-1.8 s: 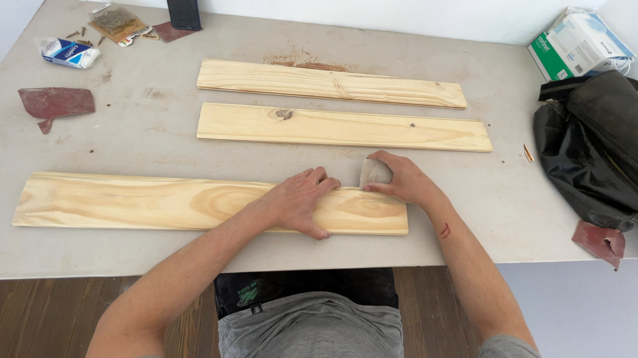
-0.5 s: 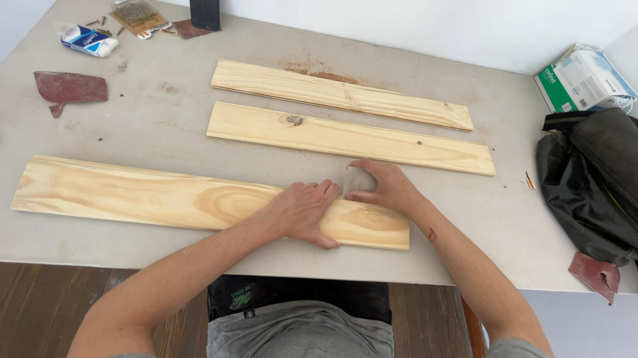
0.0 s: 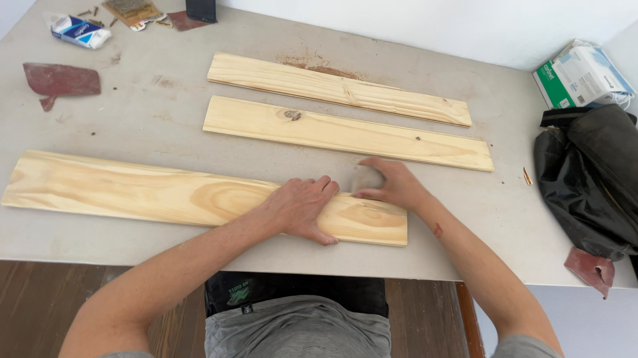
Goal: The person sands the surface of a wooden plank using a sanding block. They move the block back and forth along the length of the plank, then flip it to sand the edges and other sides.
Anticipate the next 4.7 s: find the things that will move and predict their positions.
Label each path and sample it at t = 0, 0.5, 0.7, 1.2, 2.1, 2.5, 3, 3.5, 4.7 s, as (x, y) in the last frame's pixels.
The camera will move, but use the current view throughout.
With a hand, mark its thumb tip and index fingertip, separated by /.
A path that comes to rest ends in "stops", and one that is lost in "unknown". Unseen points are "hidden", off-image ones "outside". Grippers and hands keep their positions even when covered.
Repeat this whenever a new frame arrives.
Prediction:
long pine plank: (209, 199) (207, 199) (211, 201) (206, 200) (223, 199) (271, 189) stops
grey sandpaper piece: (367, 180) (397, 183) (362, 179) (375, 179) (377, 180) (408, 174) (397, 175) (350, 168) (386, 172)
left hand: (336, 244)/(332, 191) (337, 243)/(330, 192) (336, 244)/(330, 192) (334, 244)/(329, 193) (342, 242)/(337, 190) (318, 224)/(308, 175) stops
right hand: (358, 196)/(361, 163) (385, 199)/(391, 168) (353, 194)/(357, 161) (368, 200)/(368, 172) (368, 196)/(370, 175) (400, 192)/(400, 170) (384, 194)/(381, 166) (340, 183)/(339, 158) (372, 185)/(379, 165)

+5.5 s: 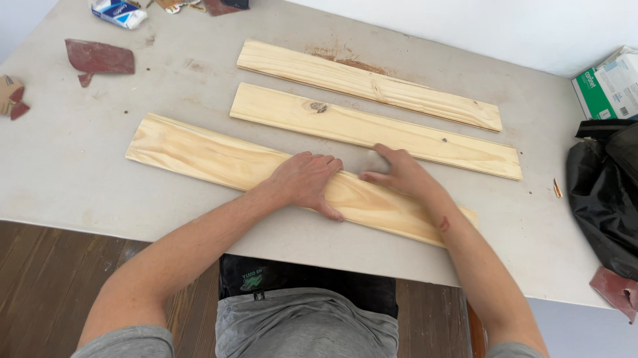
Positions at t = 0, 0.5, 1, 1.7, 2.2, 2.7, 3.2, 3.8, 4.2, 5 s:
long pine plank: (299, 181) (336, 184) (356, 189) (373, 196) (396, 197) (398, 198) (411, 207) (409, 211) (421, 211) (423, 208)
grey sandpaper piece: (374, 163) (400, 160) (384, 155) (385, 157) (393, 155) (394, 158) (388, 158) (378, 156) (390, 153) (347, 129)
left hand: (344, 222)/(337, 171) (327, 211)/(321, 159) (340, 212)/(335, 160) (349, 215)/(341, 161) (333, 196)/(321, 151) (334, 195)/(322, 151) (347, 207)/(334, 160) (351, 194)/(328, 158) (328, 176)/(300, 144) (317, 147)/(314, 135)
right hand: (364, 180)/(372, 160) (385, 179)/(389, 158) (370, 170)/(378, 148) (372, 171)/(373, 152) (380, 172)/(382, 154) (377, 171)/(392, 148) (373, 172)/(384, 144) (365, 171)/(374, 144) (377, 174)/(377, 152) (334, 145)/(342, 121)

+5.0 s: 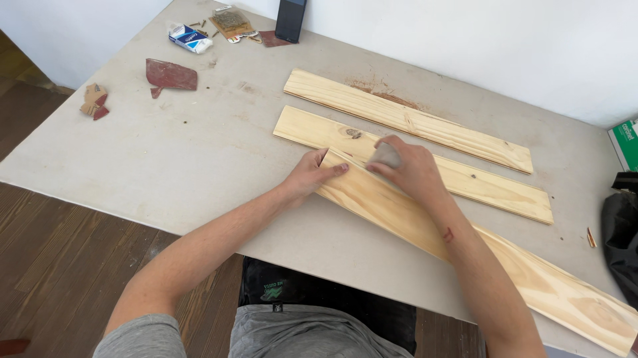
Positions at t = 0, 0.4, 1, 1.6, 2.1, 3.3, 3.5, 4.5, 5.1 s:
grey sandpaper piece: (384, 156) (354, 135) (427, 178) (389, 160) (402, 164) (383, 156) (445, 185) (448, 191) (393, 162)
left hand: (354, 170)/(351, 158) (357, 166)/(357, 152) (356, 168)/(350, 164) (334, 156)/(343, 170) (335, 155)/(341, 168) stops
right hand: (370, 169)/(379, 148) (338, 148)/(347, 124) (409, 194)/(418, 167) (371, 175)/(379, 148) (384, 177)/(392, 150) (366, 170)/(370, 137) (426, 205)/(429, 171) (430, 205)/(436, 178) (380, 178)/(385, 149)

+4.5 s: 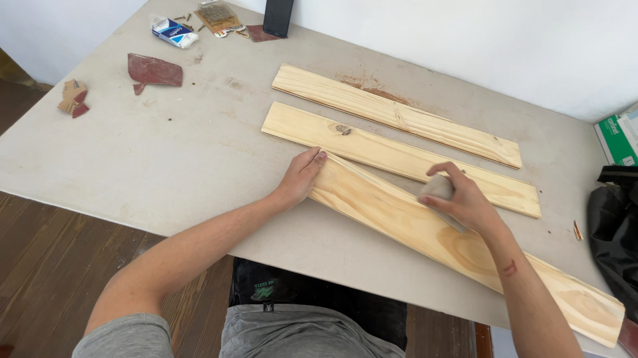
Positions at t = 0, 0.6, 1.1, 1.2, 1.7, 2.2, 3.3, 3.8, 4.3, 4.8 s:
long pine plank: (449, 240) (449, 241) (457, 244) (459, 249) (460, 251) (463, 250) (460, 251) (461, 250) (463, 246) (459, 249)
grey sandpaper piece: (437, 189) (382, 160) (399, 199) (379, 199) (381, 197) (337, 179) (371, 196) (353, 192) (360, 178) (352, 185)
left hand: (321, 154)/(327, 167) (320, 153)/(327, 167) (323, 157)/(327, 167) (323, 156)/(329, 164) (318, 151)/(328, 158) (318, 152)/(329, 161) (319, 155)/(329, 162) (320, 154)/(329, 165) (336, 163)/(335, 158) (353, 196)/(359, 172)
right hand: (420, 203)/(425, 175) (369, 177)/(374, 147) (398, 201)/(399, 183) (377, 194)/(376, 175) (373, 192)/(383, 160) (313, 201)/(332, 140) (345, 219)/(360, 160) (330, 215)/(350, 153) (358, 215)/(384, 147) (367, 236)/(380, 187)

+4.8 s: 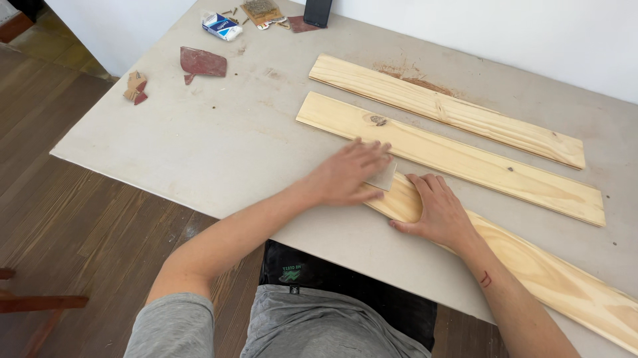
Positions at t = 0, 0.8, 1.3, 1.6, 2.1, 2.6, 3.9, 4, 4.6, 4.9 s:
grey sandpaper piece: (377, 174) (351, 191) (352, 190) (358, 168) (357, 167) (350, 193) (346, 172) (345, 178) (348, 178) (356, 165)
left hand: (377, 186)/(385, 161) (361, 224)/(367, 179) (368, 233)/(370, 178) (371, 211)/(370, 160) (369, 217)/(368, 159) (356, 244)/(363, 184) (331, 195)/(347, 182) (325, 200)/(348, 182) (342, 199)/(352, 172) (351, 184)/(359, 157)

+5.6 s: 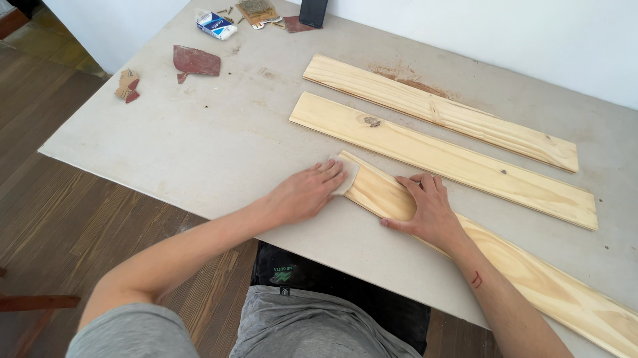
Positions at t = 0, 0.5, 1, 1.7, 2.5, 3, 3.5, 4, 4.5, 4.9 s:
long pine plank: (477, 253) (476, 253) (475, 251) (475, 253) (477, 247) (528, 265) (554, 255) (546, 242) (541, 236) (549, 235)
grey sandpaper piece: (343, 176) (349, 163) (341, 173) (351, 164) (334, 159) (346, 186) (362, 165) (358, 156) (361, 183) (368, 191)
left hand: (336, 194)/(345, 172) (350, 178)/(354, 155) (342, 187)/(349, 166) (351, 180)/(358, 160) (336, 169)/(348, 149) (339, 218)/(348, 166) (349, 198)/(367, 144) (348, 190)/(370, 135) (347, 228)/(364, 159) (354, 237)/(366, 170)
right hand: (382, 224)/(398, 181) (380, 226)/(397, 181) (381, 226)/(394, 183) (381, 225)/(394, 182) (371, 223)/(395, 174) (410, 244)/(431, 164) (433, 231)/(439, 142) (425, 233)/(423, 145) (422, 238)/(416, 151) (432, 236)/(422, 149)

